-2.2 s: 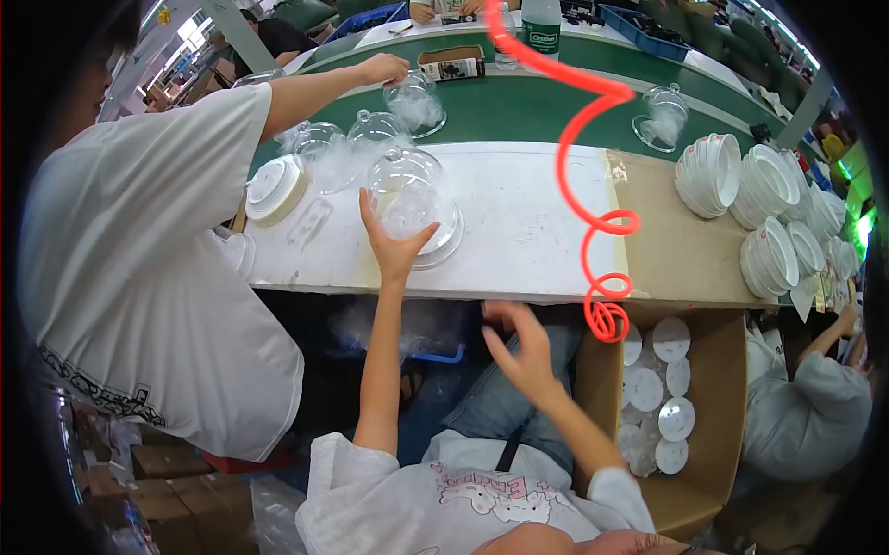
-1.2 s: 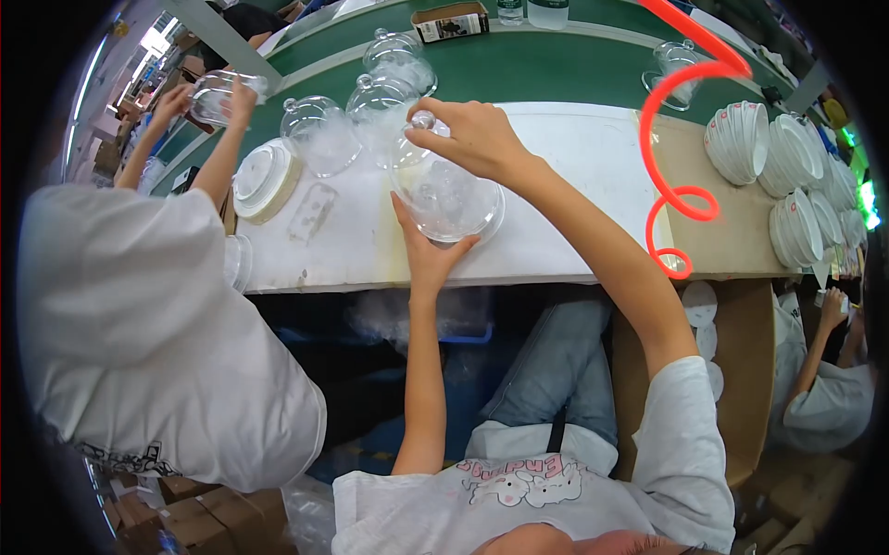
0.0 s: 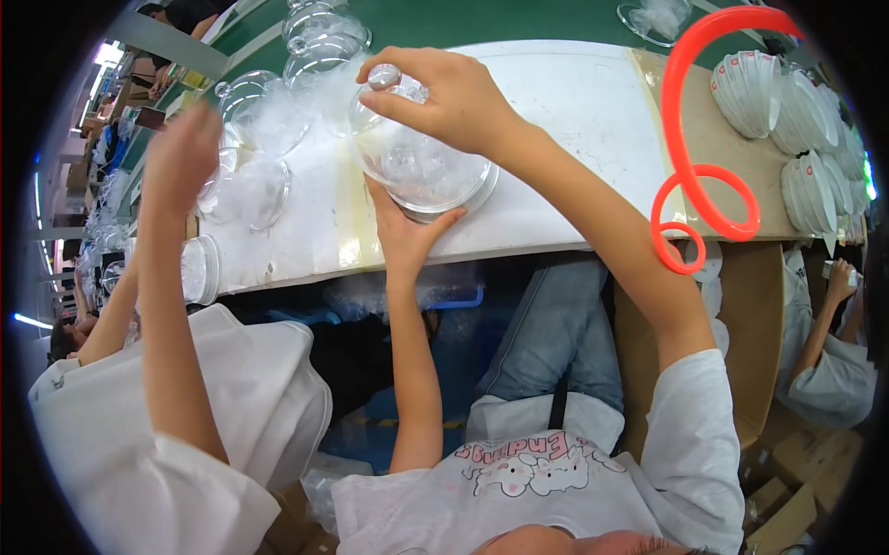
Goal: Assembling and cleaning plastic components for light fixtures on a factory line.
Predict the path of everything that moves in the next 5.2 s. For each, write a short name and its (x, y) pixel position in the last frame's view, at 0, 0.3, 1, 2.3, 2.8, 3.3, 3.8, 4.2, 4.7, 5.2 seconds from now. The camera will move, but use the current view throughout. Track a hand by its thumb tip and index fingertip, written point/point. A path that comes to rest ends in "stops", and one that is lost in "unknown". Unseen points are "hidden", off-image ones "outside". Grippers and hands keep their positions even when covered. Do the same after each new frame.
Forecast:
blue air blow gun with red coiled hose: hidden hidden (623, 288) (678, 384) (687, 395) (736, 411) (724, 334) (690, 322) (696, 335) (735, 376)
clear plastic ornament on white disc: hidden hidden (649, 309) (638, 330) (646, 321) (750, 324) (708, 188) (707, 180) (700, 151) (739, 213)
left hand: (462, 212)/(371, 161) (424, 199)/(346, 167) (664, 287)/(668, 250) (636, 320)/(639, 316) (647, 305)/(643, 301) (727, 337)/(732, 333) (673, 211)/(683, 204) (669, 216)/(680, 199) (705, 146)/(695, 122) (733, 203)/(739, 189)
right hand: (369, 106)/(373, 80) (458, 319)/(436, 260) (640, 284)/(616, 308) (677, 387)/(667, 369) (686, 403)/(674, 379) (720, 432)/(722, 390) (702, 385)/(701, 335) (673, 364)/(674, 330) (679, 373)/(683, 341) (721, 414)/(723, 385)

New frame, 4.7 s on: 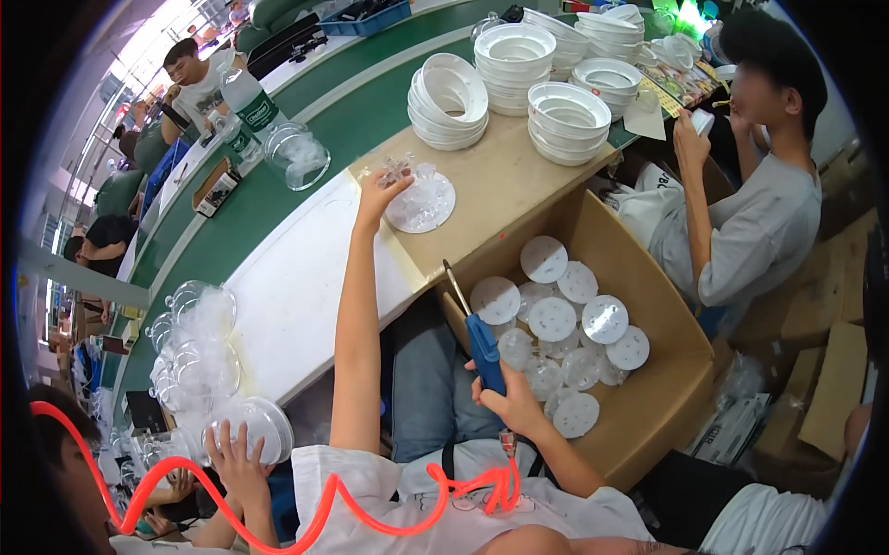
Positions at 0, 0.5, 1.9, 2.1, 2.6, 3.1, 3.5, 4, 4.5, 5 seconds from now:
blue air blow gun with red coiled hose: (483, 351) (535, 363) (571, 384) (566, 386) (551, 378) (556, 372) (567, 369) (549, 372) (570, 379) (584, 376)
clear plastic ornament on white disc: (417, 197) (447, 225) (517, 305) (515, 296) (509, 279) (509, 282) (510, 282) (519, 287) (501, 273) (516, 288)
left hand: (418, 188)/(408, 174) (442, 221)/(442, 204) (504, 297)/(517, 290) (509, 291)/(520, 281) (503, 264)/(505, 254) (505, 266)/(506, 255) (506, 265)/(507, 253) (516, 274)/(519, 263) (509, 289)/(523, 280) (528, 303)/(540, 297)
right hand: (485, 394)/(473, 365) (541, 407)/(527, 379) (567, 416)/(563, 399) (560, 421)/(557, 404) (548, 409)/(550, 391) (552, 406)/(553, 389) (563, 402)/(562, 390) (551, 404)/(554, 385) (570, 415)/(570, 396) (587, 407)/(586, 395)

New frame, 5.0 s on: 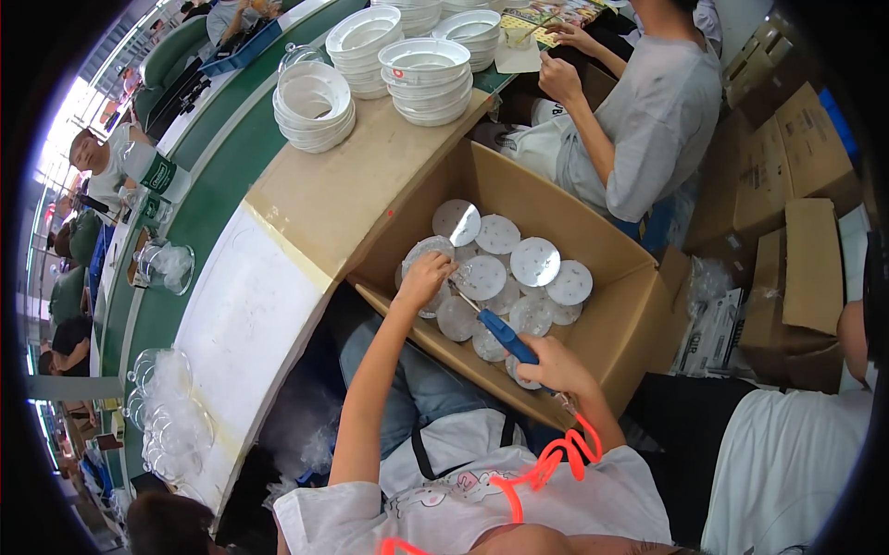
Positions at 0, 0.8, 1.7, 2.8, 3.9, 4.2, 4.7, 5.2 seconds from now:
blue air blow gun with red coiled hose: (504, 336) (487, 294) (417, 306) (417, 306) hidden hidden hidden hidden
clear plastic ornament on white disc: (429, 264) (314, 198) (272, 219) (274, 226) (272, 232) (276, 238) stops
white round plastic base with red sticker: (424, 60) (424, 60) (418, 32) (282, 251) stops
left hand: (446, 274)/(456, 265) (284, 180)/(278, 182) (251, 208)/(246, 211) (245, 201)/(245, 205) (300, 284)/(244, 244) (307, 280)/(254, 245) stops
right hand: (519, 366)/(518, 353) (474, 304)/(472, 306) (424, 54)/(424, 48) (265, 200)/(255, 164) (253, 206)/(249, 194) (254, 213)/(249, 199) stops

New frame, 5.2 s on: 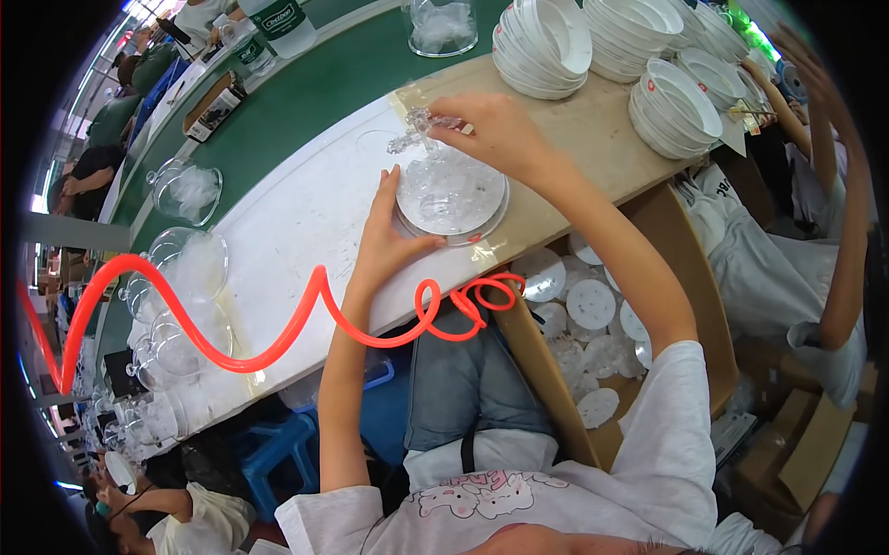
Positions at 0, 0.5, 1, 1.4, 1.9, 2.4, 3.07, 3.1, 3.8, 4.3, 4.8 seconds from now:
clear plastic ornament on white disc: (449, 183) (450, 181) (446, 179) (445, 186) (426, 190) (418, 205) (422, 206) (421, 206) (418, 205) stops
white round plastic base with red sticker: (454, 207) (458, 209) (449, 207) (451, 207) (434, 224) (430, 226) (432, 226) (431, 226) (428, 228) (431, 225) (428, 220)
left hand: (444, 245)/(397, 170) (434, 227)/(398, 177) (436, 233)/(395, 175) (451, 245)/(400, 176) (438, 265)/(382, 190) (437, 265)/(382, 190) (435, 267)/(384, 192) (435, 267)/(385, 192) (430, 267)/(385, 191) stops
right hand: (436, 132)/(433, 113) (469, 181)/(467, 103) (479, 202)/(474, 132) (425, 148)/(417, 118) (420, 142)/(416, 127) (411, 161)/(408, 144) (401, 164)/(401, 145) (401, 164)/(400, 145) (398, 162)/(399, 136) (400, 162)/(398, 138) (398, 154)/(397, 130)

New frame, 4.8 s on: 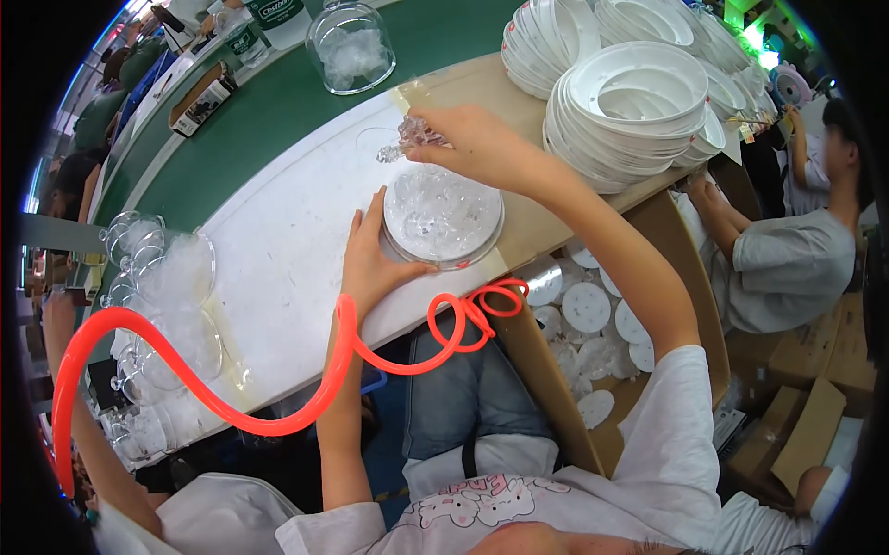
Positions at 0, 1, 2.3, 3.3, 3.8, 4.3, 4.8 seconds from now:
blue air blow gun with red coiled hose: hidden hidden hidden (515, 304) (536, 334) (606, 386) (608, 392)
clear plastic ornament on white disc: (439, 204) (438, 211) (437, 205) (345, 251) stops
white round plastic base with red sticker: (443, 228) (442, 233) (442, 228) (362, 262) stops
left hand: (433, 271)/(386, 189) (431, 274)/(385, 190) (424, 271)/(381, 207) (488, 308)/(454, 276) (505, 459)/(539, 424) (587, 316)/(590, 298) (571, 330)/(599, 301)
right hand: (414, 155)/(411, 130) (416, 160)/(417, 134) (482, 262)/(493, 188) (535, 298)/(523, 312) (533, 342)/(521, 354) (579, 406)/(580, 388) (585, 410)/(582, 392)

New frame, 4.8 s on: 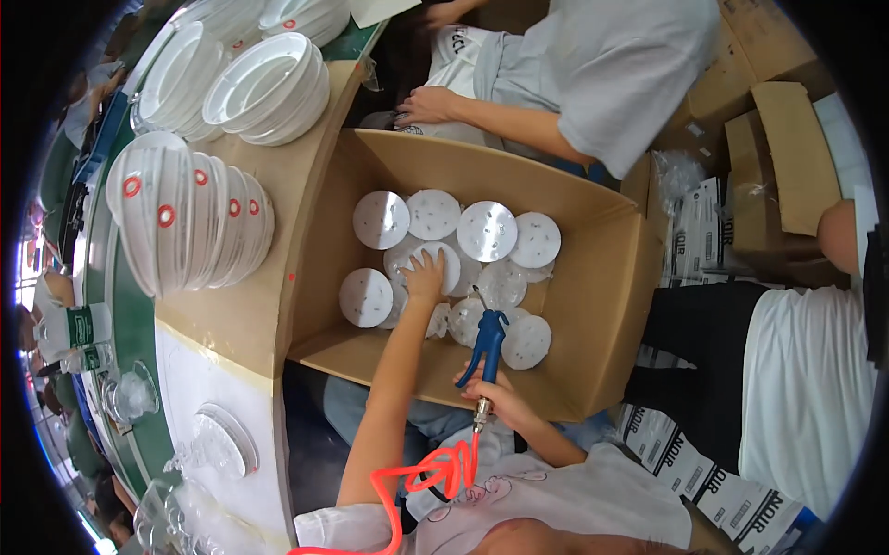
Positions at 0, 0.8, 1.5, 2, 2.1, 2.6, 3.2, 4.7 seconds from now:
blue air blow gun with red coiled hose: (488, 344) (482, 333) (458, 372) (457, 359) (446, 371) (480, 345) stops
clear plastic ornament on white disc: (435, 268) (399, 262) (392, 257) (393, 256) (382, 261) (386, 260) hidden (376, 260)
left hand: (441, 298)/(439, 252) (385, 268)/(389, 257) (365, 256)/(379, 245) (347, 266)/(372, 247) (340, 269)/(362, 248) (347, 270)/(368, 251) unknown
right hand: (471, 385)/(466, 363) (480, 393)/(473, 352) (477, 418)/(471, 381) (472, 407)/(462, 385) (470, 405)/(465, 387) (504, 388)/(495, 370) (501, 386)/(494, 366) (503, 394)/(492, 375)

